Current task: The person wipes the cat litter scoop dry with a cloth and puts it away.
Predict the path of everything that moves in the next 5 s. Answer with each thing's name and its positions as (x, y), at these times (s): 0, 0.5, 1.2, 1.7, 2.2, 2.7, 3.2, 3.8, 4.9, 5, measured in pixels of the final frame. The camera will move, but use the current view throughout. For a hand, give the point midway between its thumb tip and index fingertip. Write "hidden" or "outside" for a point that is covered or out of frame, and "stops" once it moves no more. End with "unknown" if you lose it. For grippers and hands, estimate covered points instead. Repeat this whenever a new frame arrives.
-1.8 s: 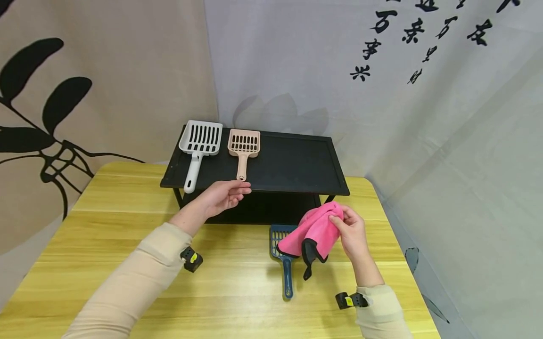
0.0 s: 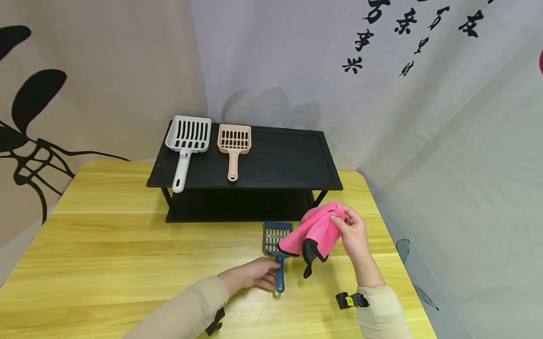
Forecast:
blue litter scoop: (279, 250) (266, 246) (253, 232) (263, 233) (269, 237) (266, 235) (266, 235) (268, 232) (266, 233) (265, 236)
pink cloth with black trim: (315, 234) (311, 233) (311, 235) (305, 236) (300, 242) (294, 241) (301, 237) (293, 225) (305, 234) (306, 228)
left hand: (275, 267) (257, 255) (233, 239) (242, 235) (248, 237) (246, 235) (245, 237) (246, 233) (242, 234) (243, 236)
right hand: (326, 212) (323, 211) (322, 213) (308, 213) (292, 215) (284, 217) (298, 215) (282, 223) (301, 216) (299, 213)

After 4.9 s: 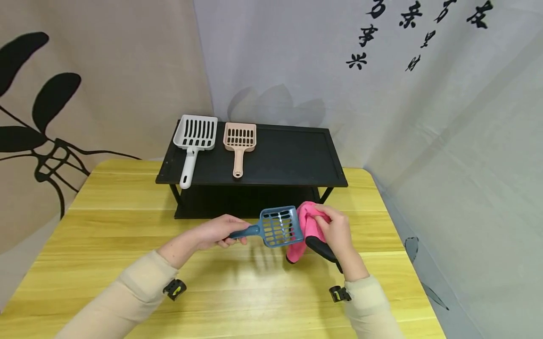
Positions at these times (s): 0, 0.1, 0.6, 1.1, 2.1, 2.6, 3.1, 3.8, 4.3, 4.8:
blue litter scoop: (269, 229) (269, 231) (274, 236) (272, 237) (258, 223) (262, 226) (266, 228) (262, 231) (270, 245) (270, 249)
pink cloth with black trim: (309, 231) (310, 225) (287, 234) (301, 235) (311, 229) (285, 234) (300, 236) (308, 231) (301, 227) (299, 238)
left hand: (246, 230) (247, 232) (256, 234) (251, 235) (236, 234) (244, 236) (242, 239) (236, 233) (243, 242) (244, 240)
right hand: (305, 212) (303, 210) (275, 220) (293, 219) (309, 210) (275, 224) (303, 215) (310, 208) (296, 206) (279, 223)

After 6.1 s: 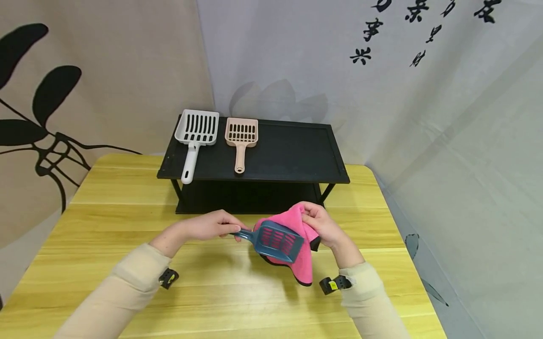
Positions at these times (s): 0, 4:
blue litter scoop: (269, 239) (288, 155)
left hand: (241, 233) (283, 190)

